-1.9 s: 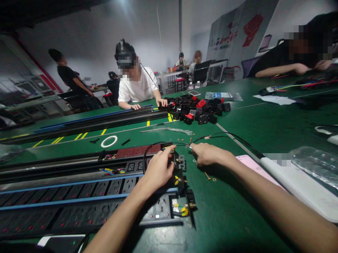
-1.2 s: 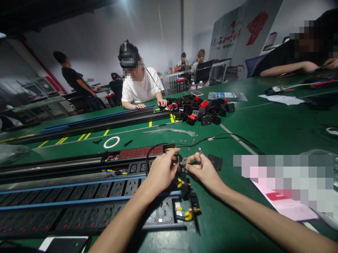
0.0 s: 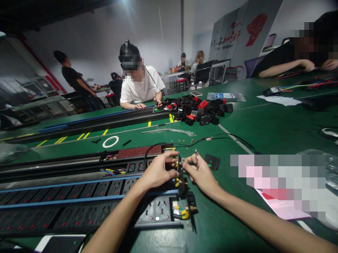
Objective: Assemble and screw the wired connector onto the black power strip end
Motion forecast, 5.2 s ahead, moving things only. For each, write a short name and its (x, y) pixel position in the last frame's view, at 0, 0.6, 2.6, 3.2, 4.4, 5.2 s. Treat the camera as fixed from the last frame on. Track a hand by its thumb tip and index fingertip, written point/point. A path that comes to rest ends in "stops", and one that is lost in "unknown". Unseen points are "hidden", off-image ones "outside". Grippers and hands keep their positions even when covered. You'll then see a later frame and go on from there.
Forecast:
small silver metal wrench: (196, 154) (195, 154) hidden (198, 154) (194, 155) (191, 143)

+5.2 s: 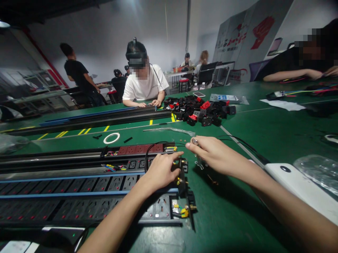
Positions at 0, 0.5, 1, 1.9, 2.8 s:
right hand: (185, 144)/(195, 155) (181, 143)/(187, 150) (181, 143)/(185, 149) (181, 141)/(186, 145) (188, 149)/(186, 153)

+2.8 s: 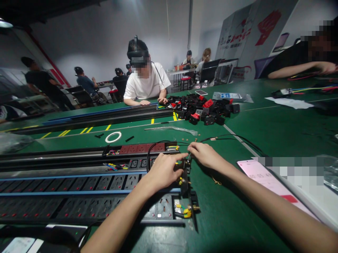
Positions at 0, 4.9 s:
left hand: (182, 170)/(188, 155) (171, 135)/(175, 133)
right hand: (190, 148)/(188, 152) (162, 229)/(160, 233)

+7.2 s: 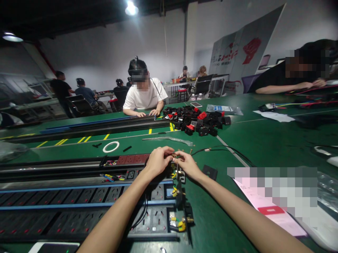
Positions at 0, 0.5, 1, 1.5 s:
left hand: (172, 157)/(175, 153) (171, 155)/(174, 152) (170, 155)/(172, 155) (171, 157)/(171, 159)

